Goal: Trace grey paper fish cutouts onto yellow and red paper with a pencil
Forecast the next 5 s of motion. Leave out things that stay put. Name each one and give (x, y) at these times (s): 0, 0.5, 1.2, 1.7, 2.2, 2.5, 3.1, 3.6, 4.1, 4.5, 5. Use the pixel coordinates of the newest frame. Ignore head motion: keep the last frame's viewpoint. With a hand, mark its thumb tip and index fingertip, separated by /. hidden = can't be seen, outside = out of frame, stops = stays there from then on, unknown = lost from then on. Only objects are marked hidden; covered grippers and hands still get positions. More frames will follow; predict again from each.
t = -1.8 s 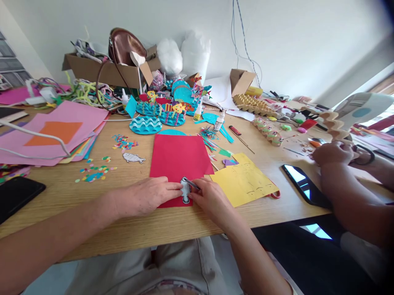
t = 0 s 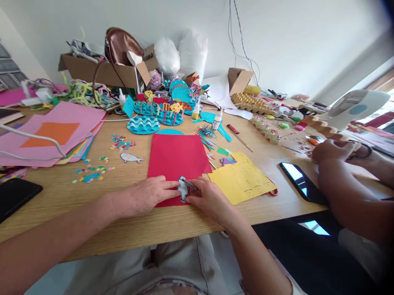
clear pen with black ends: (192, 186) (192, 187) (192, 188) (192, 187) (196, 183) (214, 167) (208, 186) (191, 171) (197, 157) (219, 174) (199, 168)
left hand: (166, 195)/(185, 195) (166, 187)/(181, 189) (144, 169)/(159, 175) (164, 188)/(177, 194) (175, 199)/(184, 200) (172, 195)/(182, 200) (174, 198)/(184, 200) (170, 204)/(183, 198) stops
right hand: (187, 197)/(185, 191) (186, 200)/(184, 189) (187, 199)/(184, 187) (187, 199)/(184, 186) (186, 190)/(185, 179) (214, 174)/(208, 158) (201, 181)/(195, 167) (191, 179)/(189, 181) (200, 162)/(190, 155) (201, 165)/(195, 156) (183, 176)/(184, 176)

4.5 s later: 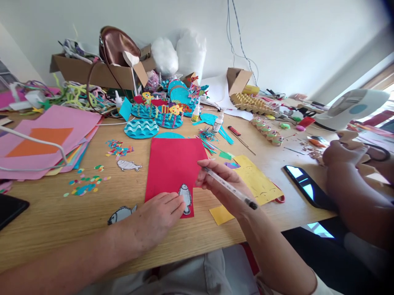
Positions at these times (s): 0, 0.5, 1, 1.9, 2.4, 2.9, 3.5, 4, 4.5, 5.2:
clear pen with black ends: (227, 186) (203, 176) (203, 179) (203, 178) (204, 175) stops
left hand: (173, 212)/(184, 207) (174, 216)/(185, 206) (177, 215)/(186, 206) (177, 215)/(188, 204) (178, 214)/(186, 207) (175, 215)/(185, 212) (180, 213)/(184, 211) (181, 205)/(188, 203) stops
right hand: (206, 176)/(199, 166) (185, 186)/(186, 186) (185, 188)/(185, 188) (186, 188)/(185, 188) (187, 184)/(187, 184) (188, 182)/(188, 182) stops

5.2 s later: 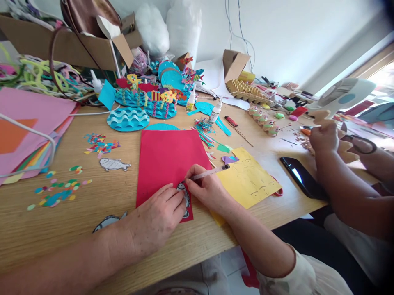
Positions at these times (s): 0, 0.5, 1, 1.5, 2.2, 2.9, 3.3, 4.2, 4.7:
clear pen with black ends: (206, 173) (206, 173) (207, 173) (208, 175) (213, 186) (208, 178) (210, 178) (213, 186) (213, 188)
right hand: (188, 181)/(188, 183) (187, 181)/(187, 182) (188, 182)/(188, 183) (189, 182)/(189, 184) (192, 190)/(192, 194) (188, 184)/(189, 186) (189, 183)/(190, 186) (193, 190)/(193, 194) (193, 191)/(194, 196)

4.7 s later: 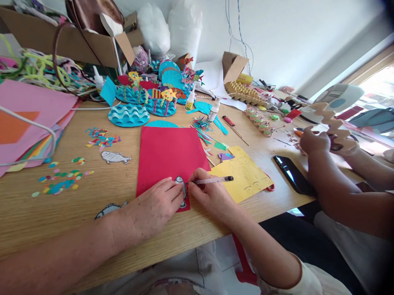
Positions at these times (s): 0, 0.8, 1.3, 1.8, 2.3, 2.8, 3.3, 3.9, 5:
clear pen with black ends: (209, 180) (211, 185) (212, 188) (213, 193) (212, 196) (214, 192) (213, 196) stops
right hand: (191, 183)/(192, 188) (191, 187)/(192, 191) (192, 190)/(193, 194) (193, 193)/(192, 198) (191, 195)/(192, 201) (194, 193)/(192, 197) (192, 197)/(192, 201) stops

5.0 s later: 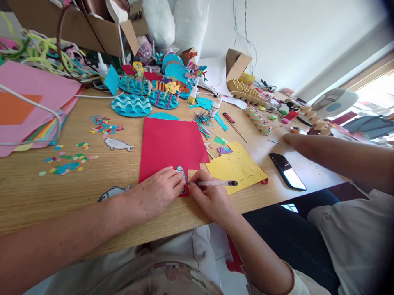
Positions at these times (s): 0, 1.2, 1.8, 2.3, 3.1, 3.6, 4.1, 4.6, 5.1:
left hand: (176, 189)/(183, 184) (174, 191)/(182, 190) (174, 191)/(181, 189) (173, 191)/(180, 192) (173, 192)/(180, 192) (172, 193)/(181, 193) (171, 193)/(179, 195) stops

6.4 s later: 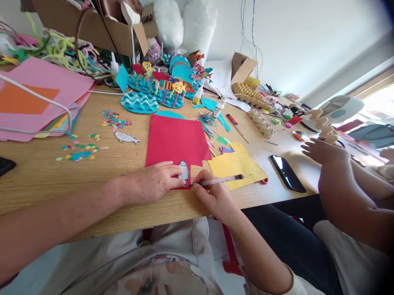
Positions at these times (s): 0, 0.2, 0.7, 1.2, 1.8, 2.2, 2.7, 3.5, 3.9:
clear pen with black ends: (217, 180) (216, 180) (210, 180) (207, 174) (208, 171) (207, 171) (210, 172) (206, 172) (214, 171)
left hand: (173, 182)/(185, 186) (173, 182)/(186, 186) (173, 179)/(184, 184) (174, 177)/(182, 182) (172, 177)/(183, 178) (171, 177)/(185, 175) (171, 176)/(182, 177) (170, 175)/(184, 171) (170, 175)/(183, 172)
right hand: (196, 184)/(196, 188) (194, 184)/(194, 187) (190, 185)/(189, 187) (188, 180)/(187, 183) (188, 178)/(188, 181) (189, 178)/(188, 181) (189, 179)/(188, 181) (188, 178)/(186, 181) (191, 176)/(191, 179)

